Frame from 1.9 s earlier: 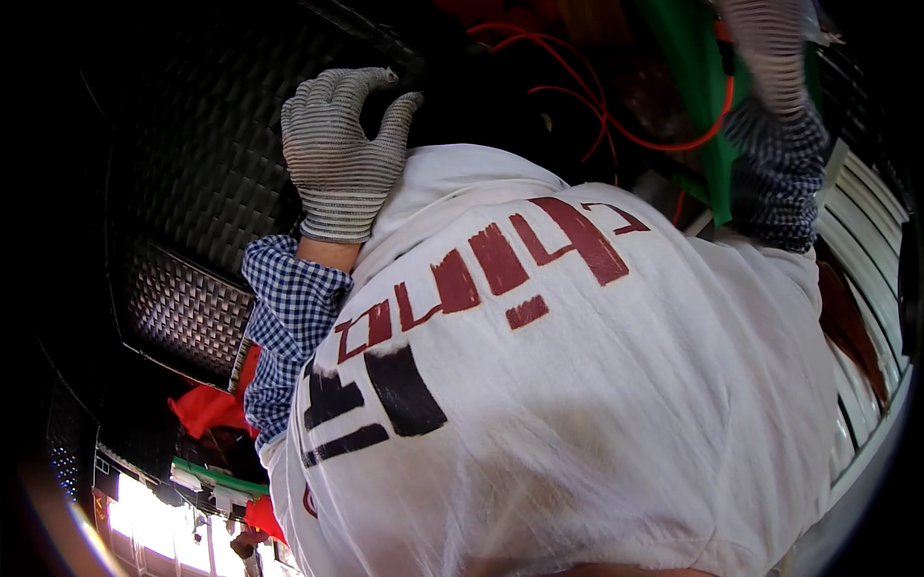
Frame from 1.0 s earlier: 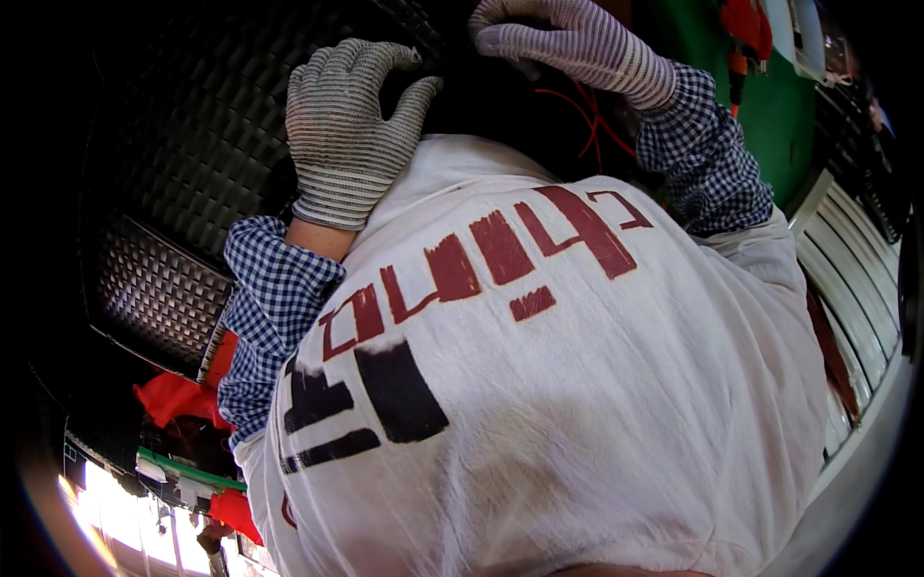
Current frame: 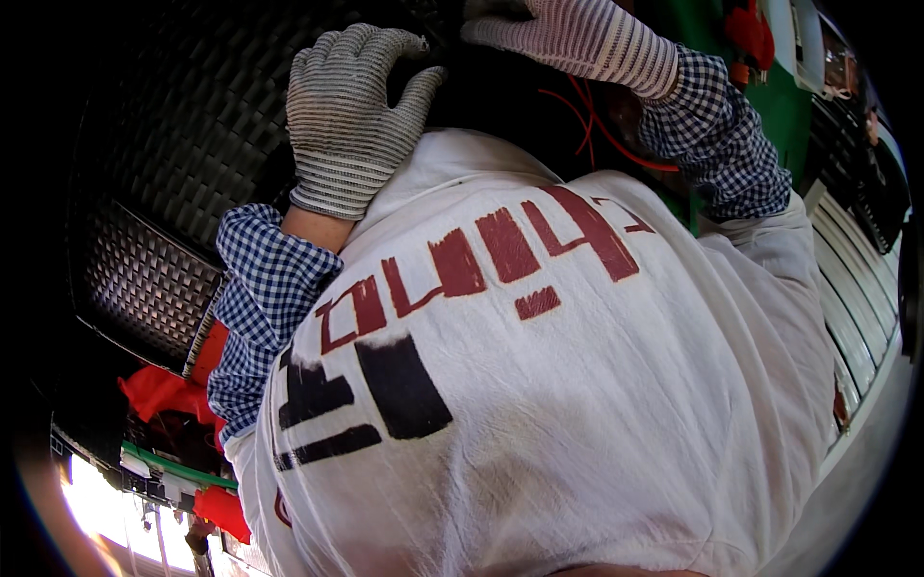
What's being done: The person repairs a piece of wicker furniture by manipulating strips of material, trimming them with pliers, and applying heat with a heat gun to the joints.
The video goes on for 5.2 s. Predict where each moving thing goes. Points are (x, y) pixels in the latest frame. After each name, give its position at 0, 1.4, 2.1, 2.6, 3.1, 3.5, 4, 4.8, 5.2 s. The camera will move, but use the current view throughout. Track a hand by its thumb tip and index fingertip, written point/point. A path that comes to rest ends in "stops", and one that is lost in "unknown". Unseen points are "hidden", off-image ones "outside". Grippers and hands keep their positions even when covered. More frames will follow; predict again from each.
black woven wicker chair: (202, 144) (198, 140) (197, 146) (196, 149) (195, 147) (191, 144) (207, 80) (206, 122) (202, 128)
left hand: (437, 72)/(413, 44) (434, 66)/(417, 35) (444, 65)/(433, 32) (436, 70)/(422, 35) (436, 73)/(420, 37) (442, 64)/(426, 32) (419, 63)/(405, 36) (441, 59)/(431, 29) (437, 64)/(417, 30)
right hand: (468, 38)/(479, 33) (464, 38)/(465, 26) (487, 24)/(481, 16) (484, 35)/(483, 29) (480, 40)/(482, 38) (475, 39)/(468, 26) unknown

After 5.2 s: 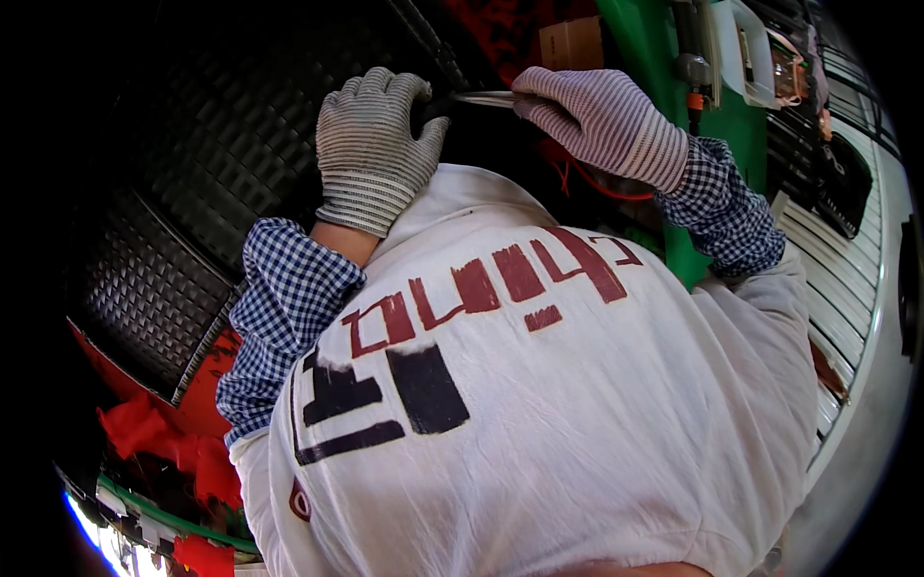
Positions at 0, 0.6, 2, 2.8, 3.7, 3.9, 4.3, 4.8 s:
black woven wicker chair: (224, 159) (226, 161) (226, 163) (227, 164) (231, 161) (228, 163) (228, 156) (231, 141)
curved metal weaving tool: (494, 98) (499, 106) (479, 92) (485, 96) (474, 106) (466, 107) (467, 90) (479, 10)
right hand: (521, 106)/(523, 92) (527, 117)/(519, 86) (507, 92)/(510, 76) (514, 107)/(503, 77) (499, 108)/(489, 95) (490, 109)/(485, 98) (497, 83)/(491, 76) (565, 20)/(561, 14)

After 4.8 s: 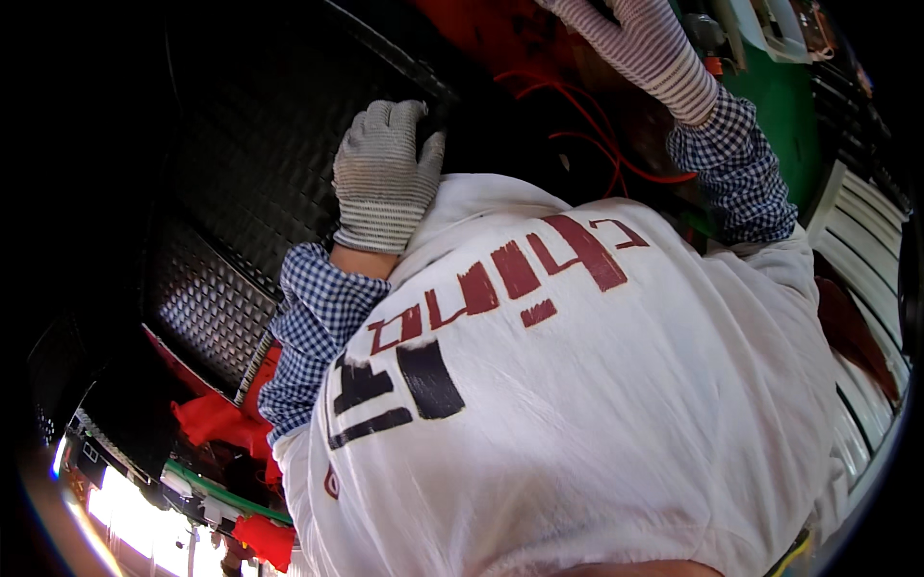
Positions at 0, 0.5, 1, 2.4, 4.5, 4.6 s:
black woven wicker chair: (260, 180) (80, 123) (157, 54) (110, 95) (143, 79) (147, 64)
curved metal weaving tool: (448, 13) outside outside hidden hidden hidden
left hand: (434, 130)/(417, 104) (175, 161)/(151, 138) (84, 125)/(87, 105) (65, 185)/(68, 162) (97, 196)/(117, 154) (98, 180)/(116, 142)

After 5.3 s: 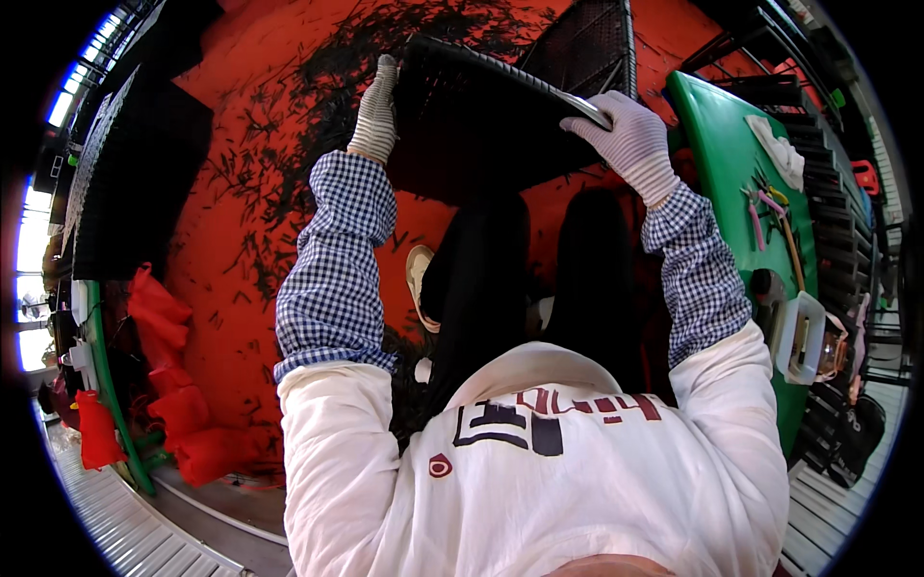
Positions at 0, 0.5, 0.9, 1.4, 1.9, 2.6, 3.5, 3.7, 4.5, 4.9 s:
black woven wicker chair: (505, 108) (528, 170) (517, 282) (466, 272) (488, 280) (504, 268) (508, 268) (506, 267) (480, 259) (483, 255)
curved metal weaving tool: (589, 111) (620, 208) hidden hidden hidden (650, 342) (647, 344) (644, 344) (622, 327) (625, 328)
left hand: (386, 55)/(418, 67) (484, 204)/(485, 202) (554, 366)/(558, 346) (564, 345)/(584, 322) (592, 350)/(605, 324) (605, 345)/(604, 320) (607, 349)/(608, 326) (605, 349)/(606, 327) (588, 335)/(589, 314) (591, 330)/(589, 309)
right hand: (565, 126)/(587, 113) (615, 198)/(621, 174) (640, 204)/(631, 191) (616, 195)/(587, 168) (701, 277)/(695, 274) (662, 353)/(673, 356) (662, 354)/(670, 353) (657, 353)/(667, 352) (644, 335)/(653, 331) (641, 336)/(653, 334)

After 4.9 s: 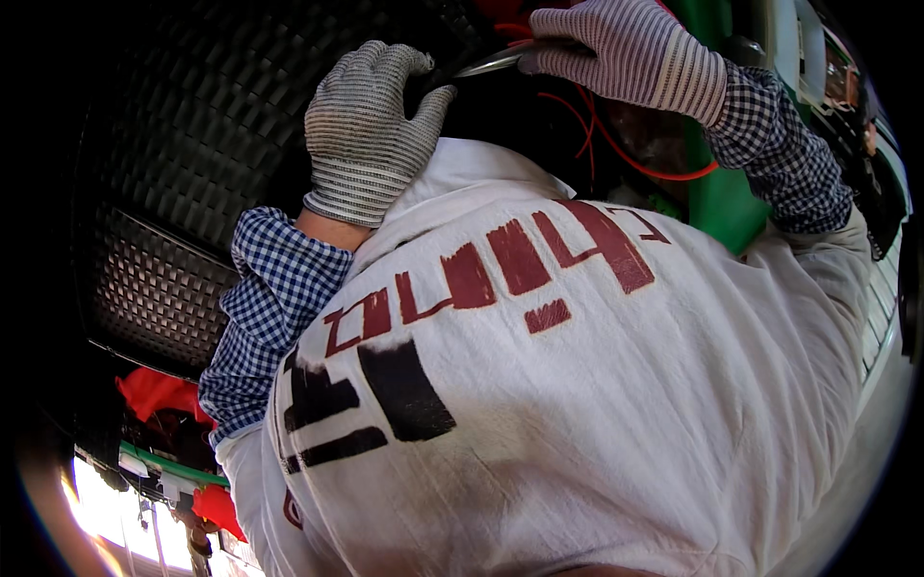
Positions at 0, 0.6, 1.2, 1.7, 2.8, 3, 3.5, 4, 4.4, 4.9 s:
black woven wicker chair: (209, 144) (210, 143) (216, 134) (223, 140) (225, 140) (225, 141) (225, 143) (225, 143) (224, 146) (231, 140)
curved metal weaving tool: (502, 59) (502, 60) (526, 60) (533, 63) (533, 68) (535, 69) (534, 68) (534, 69) (531, 74) (510, 93)
left hand: (446, 86)/(422, 59) (447, 87)/(426, 61) (470, 86)/(451, 49) (471, 97)/(451, 60) (463, 98)/(445, 68) (464, 98)/(449, 67) (463, 99)/(447, 68) (462, 99)/(447, 69) (461, 92)/(452, 65) (462, 93)/(458, 57)
right hand: (537, 65)/(562, 49) (535, 69)/(564, 53) (571, 78)/(549, 47) (574, 85)/(562, 62) (574, 89)/(577, 83) (575, 90)/(576, 86) (573, 90)/(581, 87) (574, 91)/(580, 83) (571, 94)/(580, 87) (539, 120)/(553, 108)

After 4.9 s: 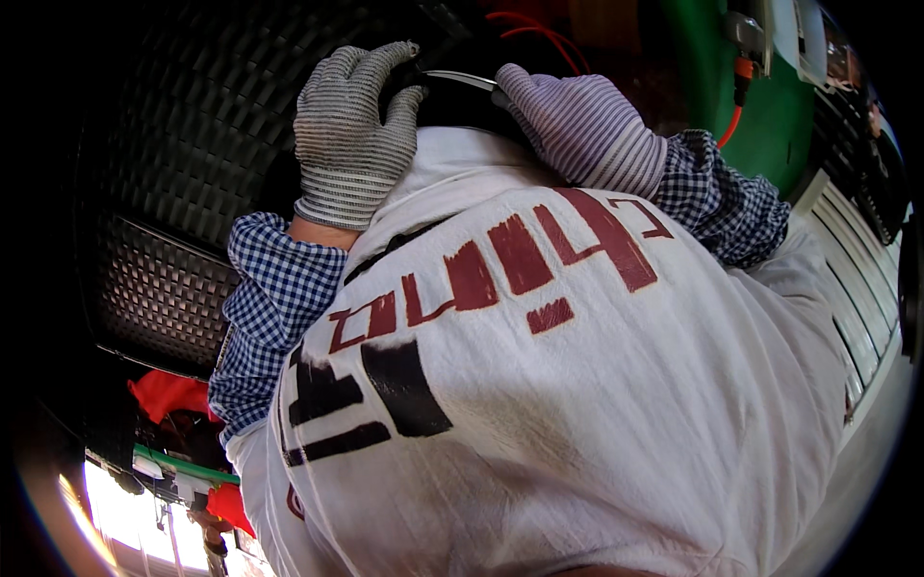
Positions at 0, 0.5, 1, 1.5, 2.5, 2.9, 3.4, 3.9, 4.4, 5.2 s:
black woven wicker chair: (209, 151) (198, 161) (201, 159) (200, 160) (214, 116) (221, 76) (224, 109) (214, 140) (202, 147) (206, 159)
gray and red pneumatic staple gun: (748, 29) (748, 29) (748, 29) (748, 29) (748, 29) (748, 29) outside outside (524, 54) (508, 48)
curved metal weaving tool: (469, 79) (492, 62) (482, 71) (473, 77) (817, 47) (781, 71) hidden hidden hidden hidden
left hand: (417, 84)/(407, 51) (427, 75)/(407, 46) (428, 75)/(409, 47) (426, 78)/(410, 47) (420, 46)/(409, 30) (408, 56)/(393, 39) (420, 52)/(403, 34) (414, 59)/(392, 40) (420, 47)/(400, 24) (413, 54)/(398, 31)
right hand: (501, 103)/(516, 89) (528, 93)/(531, 73) (514, 92)/(517, 71) (510, 94)/(515, 79) (798, 37)/(802, 32) (776, 78)/(774, 81) outside (636, 9)/outside (591, 64)/outside (596, 57)/(534, 1)

